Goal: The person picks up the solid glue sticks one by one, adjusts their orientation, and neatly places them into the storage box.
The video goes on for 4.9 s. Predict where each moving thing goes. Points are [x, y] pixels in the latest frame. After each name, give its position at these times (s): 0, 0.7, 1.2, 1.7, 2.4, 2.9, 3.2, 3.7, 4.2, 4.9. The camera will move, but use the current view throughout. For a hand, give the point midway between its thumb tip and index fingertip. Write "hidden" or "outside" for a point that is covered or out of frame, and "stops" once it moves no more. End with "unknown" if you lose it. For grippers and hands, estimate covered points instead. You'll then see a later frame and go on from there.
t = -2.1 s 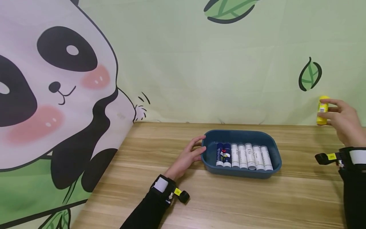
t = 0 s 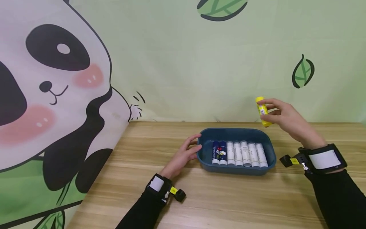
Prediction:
yellow glue stick: [263, 112] [252, 117] [245, 121] [237, 127] [227, 136] [224, 140] [220, 143] [219, 143] [217, 145] [207, 155]
right hand: [251, 110] [241, 115] [234, 119] [226, 126] [217, 134] [214, 138] [210, 141] [208, 140] [205, 143] [202, 148]

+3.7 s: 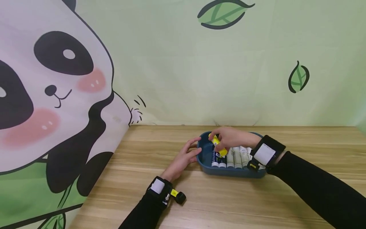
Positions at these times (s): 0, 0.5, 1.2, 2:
yellow glue stick: [219, 146] [217, 148] [207, 157] hidden
right hand: [208, 143] [204, 145] [202, 151] unknown

